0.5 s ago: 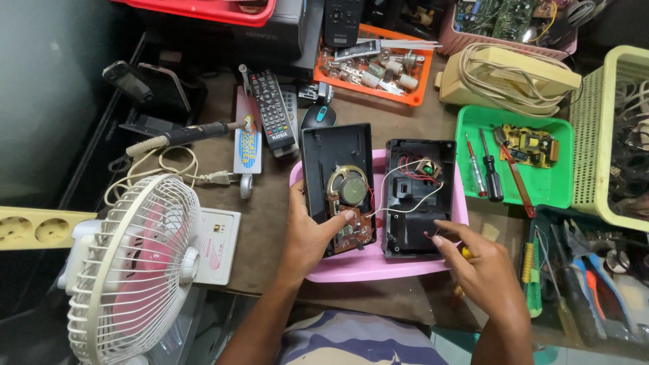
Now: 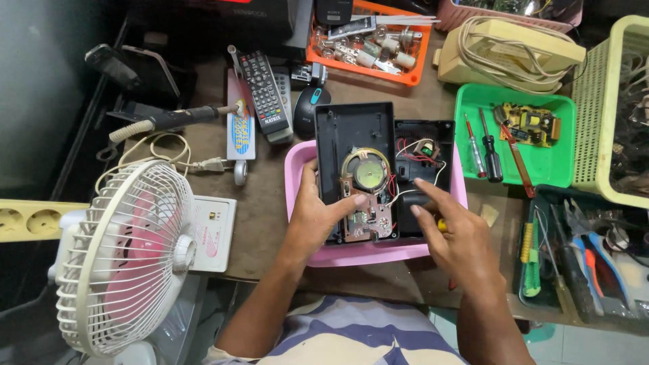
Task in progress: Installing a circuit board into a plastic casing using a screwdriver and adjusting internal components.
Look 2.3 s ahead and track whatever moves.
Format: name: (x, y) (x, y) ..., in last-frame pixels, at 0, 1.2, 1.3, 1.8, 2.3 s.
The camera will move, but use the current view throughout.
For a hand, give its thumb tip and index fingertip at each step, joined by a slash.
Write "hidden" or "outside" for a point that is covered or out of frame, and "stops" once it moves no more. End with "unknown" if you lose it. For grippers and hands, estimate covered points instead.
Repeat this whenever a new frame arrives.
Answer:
black radio casing half with speaker and circuit board: (356, 172) (363, 160) (365, 159) (378, 147) (382, 150)
yellow-handled screwdriver: (443, 226) (454, 234) (451, 239) (430, 228) (435, 225)
left hand: (365, 197)/(333, 158) (367, 191)/(351, 151) (367, 191)/(352, 152) (381, 183)/(364, 144) (383, 184)/(370, 148)
right hand: (418, 210)/(415, 183) (426, 213)/(420, 201) (417, 221)/(413, 211) (400, 208)/(401, 195) (402, 209)/(395, 196)

